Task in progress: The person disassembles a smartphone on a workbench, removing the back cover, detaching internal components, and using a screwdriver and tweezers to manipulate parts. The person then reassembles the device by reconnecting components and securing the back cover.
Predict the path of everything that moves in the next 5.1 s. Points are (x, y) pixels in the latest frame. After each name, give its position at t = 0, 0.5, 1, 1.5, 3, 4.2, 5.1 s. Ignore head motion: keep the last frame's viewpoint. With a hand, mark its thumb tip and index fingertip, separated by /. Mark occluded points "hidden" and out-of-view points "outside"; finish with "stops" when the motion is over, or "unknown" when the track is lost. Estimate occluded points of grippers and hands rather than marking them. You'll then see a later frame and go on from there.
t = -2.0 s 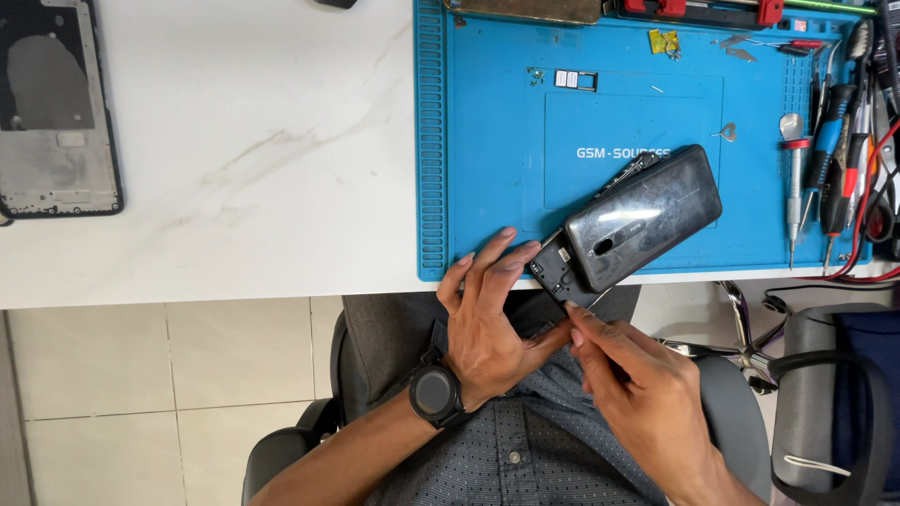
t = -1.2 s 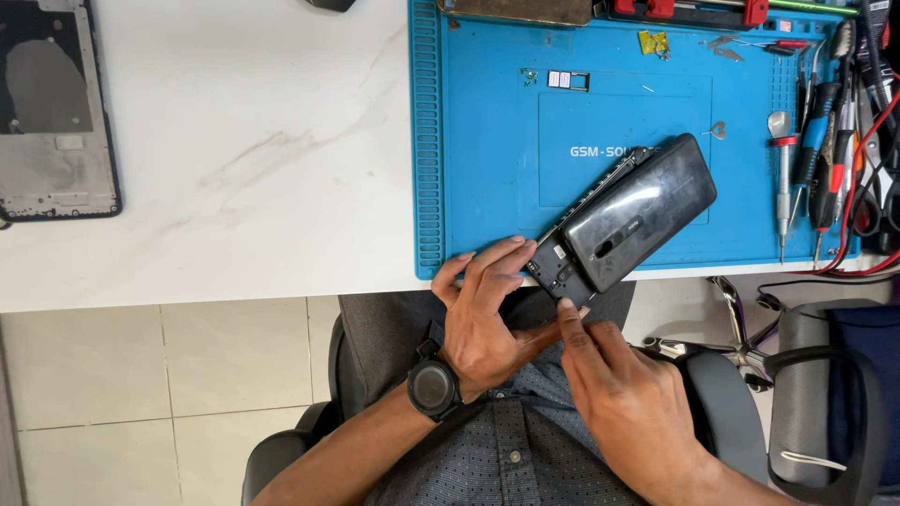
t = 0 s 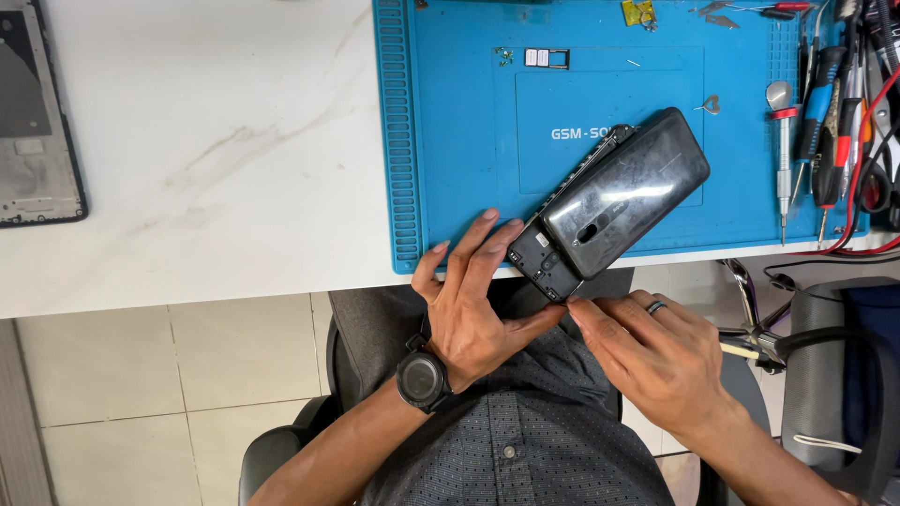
cream utility knife: (731, 347) (736, 337) (748, 323) (749, 330) (749, 344) (715, 352) (850, 240)
left hand: (570, 295)/(511, 241) (571, 292)/(513, 251) (569, 292)/(511, 266) (569, 292)/(512, 268) (569, 293)/(514, 275) (571, 297)/(510, 290) (575, 292)/(516, 280)
right hand: (582, 308)/(578, 306) (585, 305)/(577, 302) (592, 306)/(575, 299) (592, 309)/(574, 298) (591, 304)/(580, 300) (583, 307)/(582, 298) (594, 301)/(602, 299)

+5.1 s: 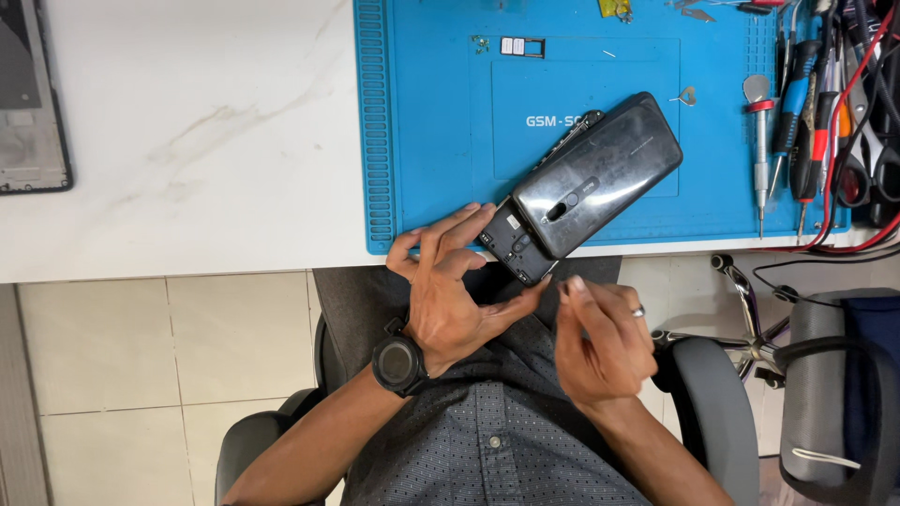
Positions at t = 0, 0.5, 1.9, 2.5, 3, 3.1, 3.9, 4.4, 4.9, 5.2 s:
glossy dark phone back cover: (598, 176) (598, 173) (522, 265) (536, 464) (527, 479) (527, 474) (556, 478) (557, 479) (555, 474) (562, 474)
opened smartphone body: (520, 233) (521, 226) (441, 232) (542, 416) (535, 429) (535, 426) (564, 440) (564, 441) (562, 433) (571, 432)
cream utility knife: (813, 226) (872, 187) outside (756, 142) (758, 149) (759, 150) (840, 252) hidden outside outside
black plastic motherboard cover: (515, 246) (515, 239) (408, 216) (543, 388) (536, 405) (537, 401) (573, 421) (571, 422) (568, 415) (579, 413)
left hand: (548, 279)/(487, 264) (541, 278)/(485, 244) (529, 331)/(535, 189) (553, 503)/(600, 426) outside/(574, 431) outside/(588, 441) outside/(614, 426) outside/(610, 417) outside/(601, 409) outside/(604, 424)
right hand: (566, 288)/(573, 286) (755, 71)/(755, 52) (492, 313)/(571, 205) (735, 168)/(762, 132) (754, 168)/(759, 126) (763, 169)/(768, 126) (680, 370)/(636, 338) (605, 498)/(605, 364) (622, 458)/(603, 375) (636, 395)/(621, 358)

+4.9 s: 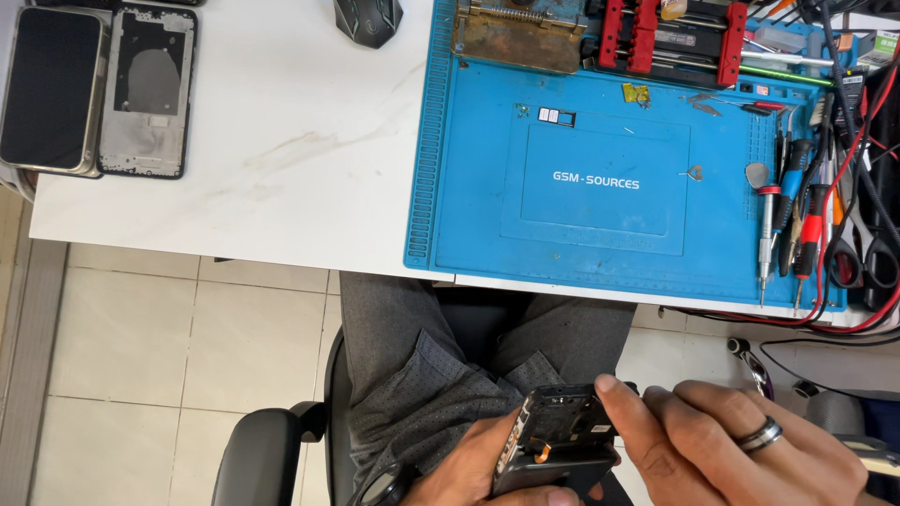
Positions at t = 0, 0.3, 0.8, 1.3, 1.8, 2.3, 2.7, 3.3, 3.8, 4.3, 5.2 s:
glossy dark phone back cover: (553, 477) (560, 475) (556, 476) (557, 475) (557, 473) (557, 472) (564, 481) (558, 469) (548, 460) stops
cream utility knife: (875, 461) (881, 398) (869, 420) (856, 442) (853, 445) (865, 439) (837, 385) (605, 410) (638, 392) (674, 374) (666, 370)
black plastic motherboard cover: (570, 420) (580, 418) (574, 433) (567, 432) (568, 430) (569, 429) (576, 441) (570, 425) (567, 410) stops
left hand: (577, 500)/(600, 423) (579, 498)/(601, 434) (577, 499)/(607, 405) (573, 493)/(607, 405) (570, 494)/(604, 404) (573, 495)/(601, 403) (581, 500)/(610, 415) (572, 478)/(599, 427) (567, 467)/(590, 426) (569, 465)/(594, 438) (570, 468)/(593, 440)
right hand: (615, 462)/(604, 388) (633, 415)/(622, 379) (670, 392)/(625, 350) (634, 444)/(612, 406) (631, 429)/(611, 401) (618, 415)/(622, 406) (649, 436)/(612, 396) (634, 422)/(592, 408) (633, 400)/(575, 375) (615, 390)/(625, 405) (614, 394)/(600, 401)

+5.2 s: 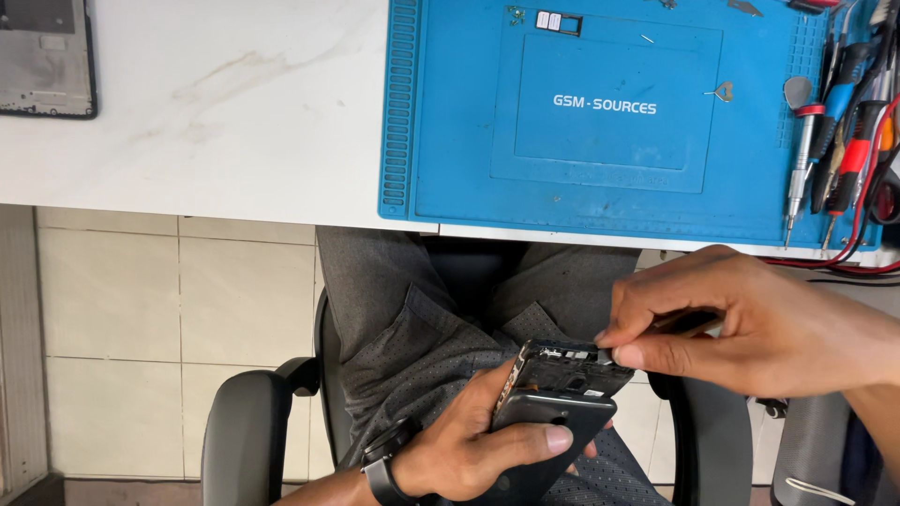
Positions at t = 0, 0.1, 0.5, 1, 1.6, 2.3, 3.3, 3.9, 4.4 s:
glossy dark phone back cover: (550, 422) (551, 422) (547, 419) (533, 440) (546, 341) (594, 160) (614, 160) (612, 144) (625, 177)
opened smartphone body: (560, 385) (561, 385) (557, 379) (553, 366) (503, 225) (510, 149) (524, 159) (530, 167) (515, 178)
cream utility knife: (682, 323) (683, 321) (688, 335) (727, 216) (775, 72) (800, 135) stops
black plastic motherboard cover: (571, 374) (572, 374) (569, 370) (557, 353) (496, 212) (497, 138) (507, 144) (514, 123) (528, 131)
left hand: (570, 435)/(594, 400) (570, 435)/(594, 402) (571, 431)/(594, 393) (505, 370)/(595, 369) (451, 253)/(583, 250) (464, 213)/(478, 169) (496, 195)/(528, 55) (522, 183)/(551, 5) (540, 170)/(553, 107)
right hand: (621, 353)/(605, 359) (622, 353)/(595, 354) (634, 358)/(606, 350) (609, 353)/(590, 313) (759, 61)/outside (602, 222)/(607, 108) (608, 222)/(639, 100) (609, 202)/(631, 84) (644, 229)/(616, 155)

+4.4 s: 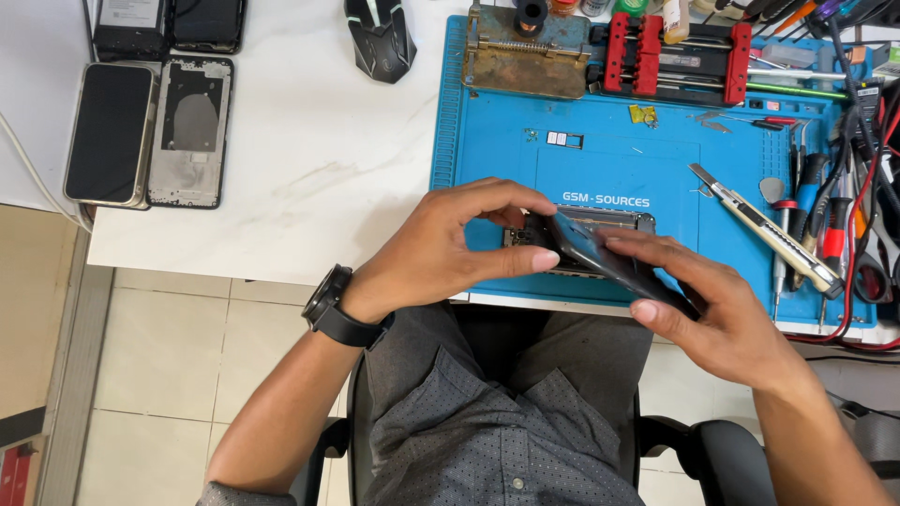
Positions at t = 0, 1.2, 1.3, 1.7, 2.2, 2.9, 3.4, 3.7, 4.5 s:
glossy dark phone back cover: (619, 264) (588, 254) (590, 256) (596, 251) (598, 259) (603, 267) (602, 271) (605, 274) (583, 288)
black plastic motherboard cover: (536, 233) (565, 213) (567, 212) (576, 214) (579, 232) (582, 237) (582, 252) (587, 256) (552, 263)
left hand: (545, 261)/(555, 216) (570, 204)/(554, 191) (570, 206)/(556, 192) (572, 208)/(562, 198) (578, 225)/(569, 217) (580, 230)/(570, 224) (578, 244)/(573, 240) (587, 246)/(580, 245) (558, 247)/(552, 244)
right hand: (636, 306)/(611, 246) (616, 233)/(606, 202) (611, 225)/(596, 202) (610, 214)/(595, 231) (611, 226)/(600, 238) (615, 243)/(596, 246) (617, 249)/(594, 249) (611, 259)/(598, 252) (559, 380)/(558, 369)

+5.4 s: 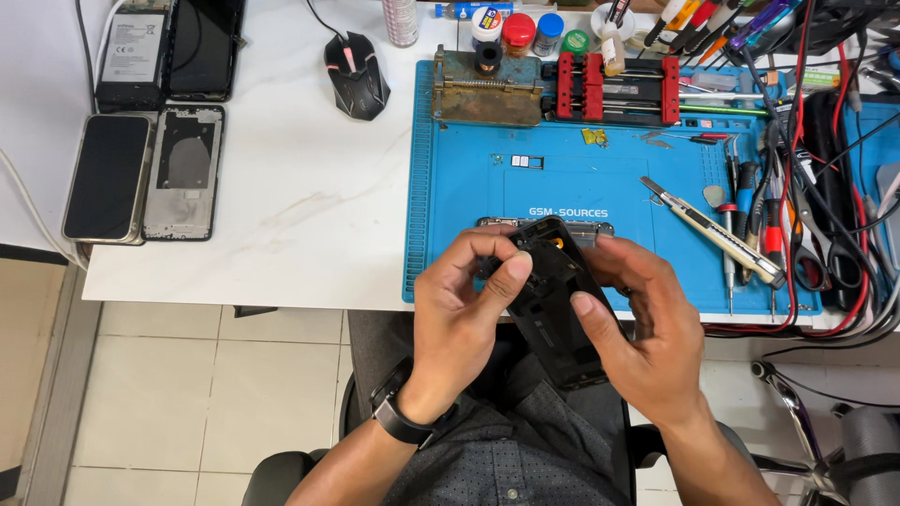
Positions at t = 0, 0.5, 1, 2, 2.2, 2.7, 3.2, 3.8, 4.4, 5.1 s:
glossy dark phone back cover: (560, 309) (587, 350) (545, 310) (458, 252) (434, 259) (347, 212) stops
opened smartphone body: (577, 232) (577, 232) (577, 232) (577, 232) (577, 232) (577, 232) (557, 291) (565, 228) (520, 193) (552, 145)
black plastic motherboard cover: (534, 281) (541, 300) (504, 276) (459, 274) (432, 281) (348, 236) stops
left hand: (521, 260)/(516, 267) (531, 276)/(531, 285) (488, 256)/(489, 266) (410, 268)/(379, 238) (405, 282)/(395, 253) (322, 236)/(310, 217) (501, 293)/(486, 201) (524, 271)/(469, 151) (522, 215)/(515, 172) (542, 223)/(544, 188)
right hand: (580, 300)/(604, 242) (571, 294)/(571, 297) (584, 322)/(583, 282) (498, 290)/(498, 254) (477, 301)/(473, 260) (567, 333)/(549, 317) (587, 291)/(581, 257) (605, 221)/(603, 213) (580, 217)/(570, 201) (581, 234)/(573, 220)

